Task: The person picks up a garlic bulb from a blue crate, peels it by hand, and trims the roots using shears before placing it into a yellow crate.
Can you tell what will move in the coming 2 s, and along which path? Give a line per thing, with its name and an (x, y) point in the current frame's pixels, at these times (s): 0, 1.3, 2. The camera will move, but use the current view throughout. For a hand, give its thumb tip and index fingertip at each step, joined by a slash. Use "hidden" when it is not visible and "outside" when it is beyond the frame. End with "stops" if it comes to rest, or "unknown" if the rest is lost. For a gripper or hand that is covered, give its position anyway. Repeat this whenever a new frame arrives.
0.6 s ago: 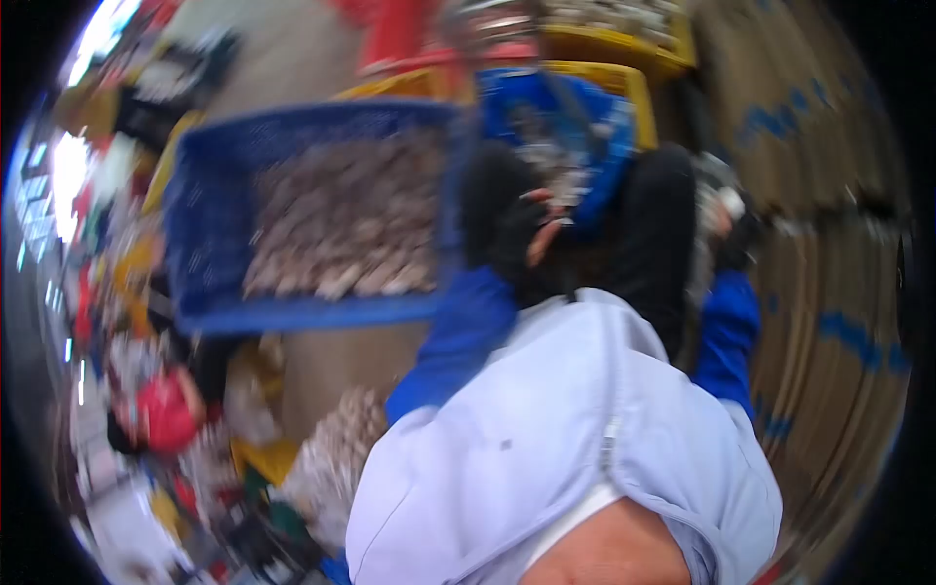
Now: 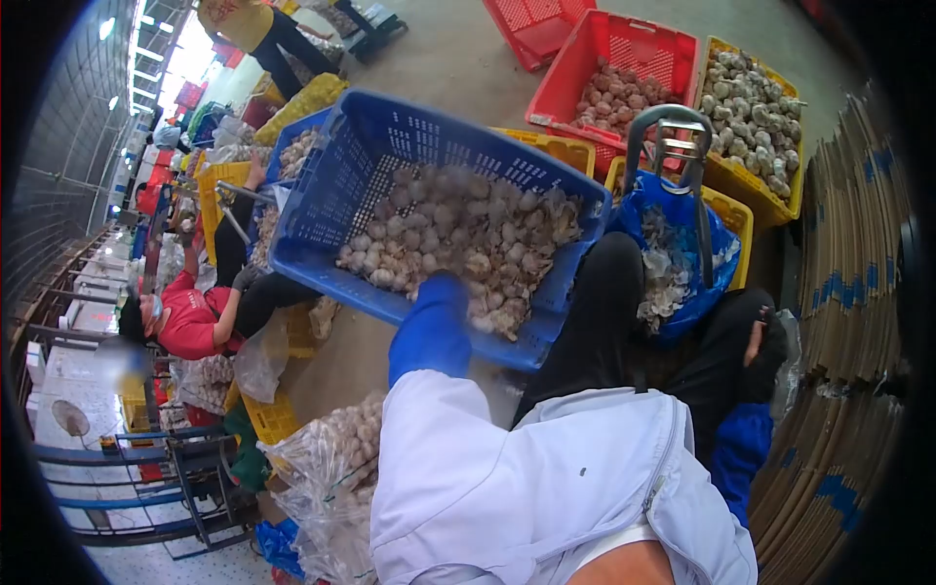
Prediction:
left hand: (456, 265)/(451, 259) (643, 247)/(648, 224) (620, 237)/(633, 218)
right hand: (761, 324)/(766, 311) (700, 265)/(710, 248) (703, 267)/(711, 255)

